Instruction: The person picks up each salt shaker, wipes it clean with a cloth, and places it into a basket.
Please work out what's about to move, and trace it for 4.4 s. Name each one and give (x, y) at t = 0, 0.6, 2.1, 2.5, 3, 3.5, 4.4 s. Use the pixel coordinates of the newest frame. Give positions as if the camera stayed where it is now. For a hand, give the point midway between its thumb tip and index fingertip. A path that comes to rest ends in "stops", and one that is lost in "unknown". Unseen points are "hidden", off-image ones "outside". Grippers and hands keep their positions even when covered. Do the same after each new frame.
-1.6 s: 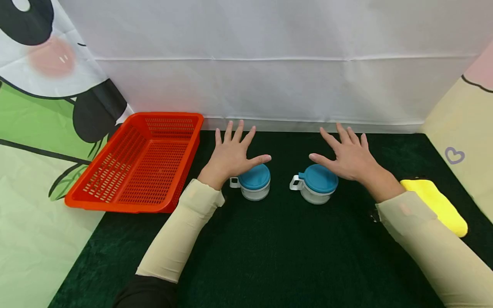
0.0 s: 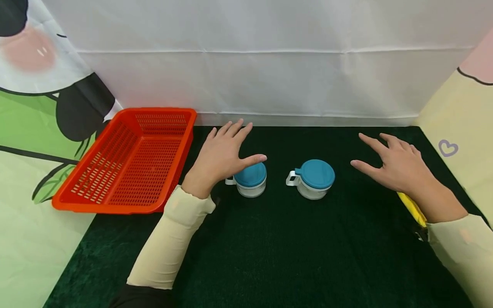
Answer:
yellow cloth with black trim: (412, 208) (412, 208) (404, 186) (406, 176) (395, 162) (396, 157) hidden
left hand: (251, 140) (249, 146) (252, 150) (254, 150) (260, 155) (282, 162) (294, 173)
right hand: (350, 148) (377, 164) (394, 181) (399, 168) (393, 152) (389, 148) (378, 150)

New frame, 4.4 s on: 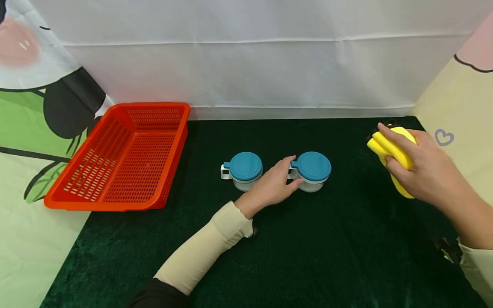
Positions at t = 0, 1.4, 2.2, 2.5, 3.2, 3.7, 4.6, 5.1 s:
clear salt jar with blue lid: (313, 171) (316, 160) (302, 139) (297, 132) stops
yellow cloth with black trim: (394, 154) (371, 155) (333, 149) (323, 160) (324, 152) (323, 153) (318, 159) (326, 144)
left hand: (291, 167) (289, 158) (272, 139) (268, 135) (267, 135) (267, 137) (263, 133) (266, 137)
right hand: (375, 141) (357, 137) (328, 133) (320, 140) (320, 137) (320, 134) (313, 142) (321, 129)

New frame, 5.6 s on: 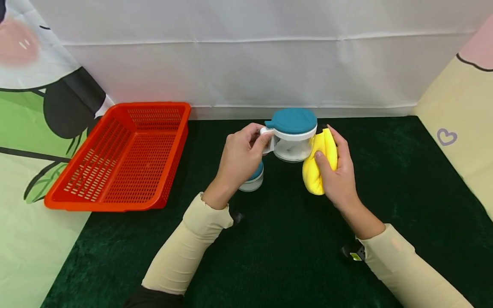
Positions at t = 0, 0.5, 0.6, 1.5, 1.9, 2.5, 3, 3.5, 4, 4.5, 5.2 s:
clear salt jar with blue lid: (293, 134) (294, 136) (290, 133) (290, 129) (291, 124) (288, 130) (292, 124) (288, 122) (291, 121) (295, 129) (294, 127)
yellow cloth with black trim: (319, 159) (326, 138) (319, 139) (319, 133) (303, 163) (316, 134) (300, 152) (302, 140) (302, 144) (329, 134) (327, 135)
left hand: (264, 135) (270, 136) (270, 135) (272, 129) (264, 126) (271, 129) stops
right hand: (315, 140) (314, 131) (304, 142) (299, 142) (286, 170) (296, 144) (284, 160) (284, 150) (286, 152) (316, 123) (314, 123)

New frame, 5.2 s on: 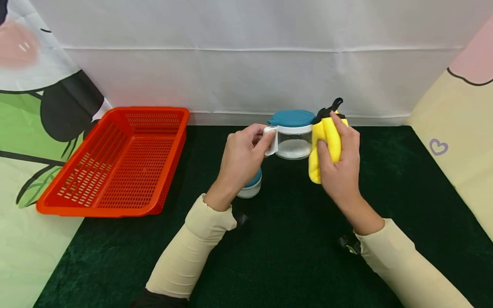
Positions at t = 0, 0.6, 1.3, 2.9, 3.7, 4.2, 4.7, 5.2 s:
clear salt jar with blue lid: (293, 134) (294, 122) (303, 144) (315, 163) (317, 168) (328, 178) (321, 180) (324, 182)
yellow cloth with black trim: (326, 143) (306, 147) (333, 159) (351, 174) (355, 170) (345, 149) (348, 154) (342, 158)
left hand: (268, 133) (271, 131) (273, 142) (278, 160) (280, 162) (291, 170) (287, 171) (287, 173)
right hand: (313, 131) (287, 150) (324, 131) (315, 147) (313, 149) (310, 144) (313, 146) (305, 153)

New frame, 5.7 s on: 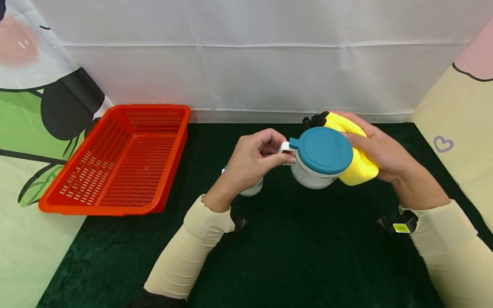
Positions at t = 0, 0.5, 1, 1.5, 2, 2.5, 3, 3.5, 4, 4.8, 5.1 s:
clear salt jar with blue lid: (321, 157) (311, 141) (306, 134) (313, 138) (314, 143) (318, 154) (306, 163) (314, 156) (303, 152) (304, 160) (312, 146)
yellow cloth with black trim: (351, 151) (350, 136) (329, 161) (346, 141) (340, 161) (350, 135) (315, 139) (332, 124) (328, 139) (316, 140) (341, 120)
left hand: (283, 154) (278, 145) (274, 140) (279, 146) (280, 148) (285, 154) (283, 153) (285, 154) (277, 149) (283, 149) (282, 148)
right hand: (326, 127) (340, 112) (323, 134) (341, 120) (327, 132) (324, 119) (300, 149) (314, 127) (312, 146) (303, 150) (324, 125)

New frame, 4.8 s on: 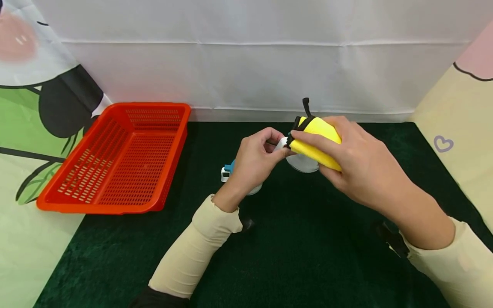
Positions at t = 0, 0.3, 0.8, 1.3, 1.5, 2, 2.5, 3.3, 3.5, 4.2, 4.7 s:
clear salt jar with blue lid: (303, 158) (312, 144) (311, 154) (309, 148) (311, 150) (303, 158) (309, 156) (304, 160) (304, 160) (301, 138) (238, 90)
yellow cloth with black trim: (316, 139) (341, 118) (321, 123) (335, 122) (332, 123) (320, 137) (322, 129) (316, 135) (317, 132) (346, 132) (344, 140)
left hand: (283, 148) (281, 147) (286, 149) (279, 148) (281, 149) (279, 148) (283, 150) (281, 148) (281, 148) (268, 140) (204, 95)
right hand: (303, 149) (324, 123) (307, 136) (318, 127) (317, 122) (306, 145) (305, 135) (298, 141) (300, 139) (324, 124) (324, 132)

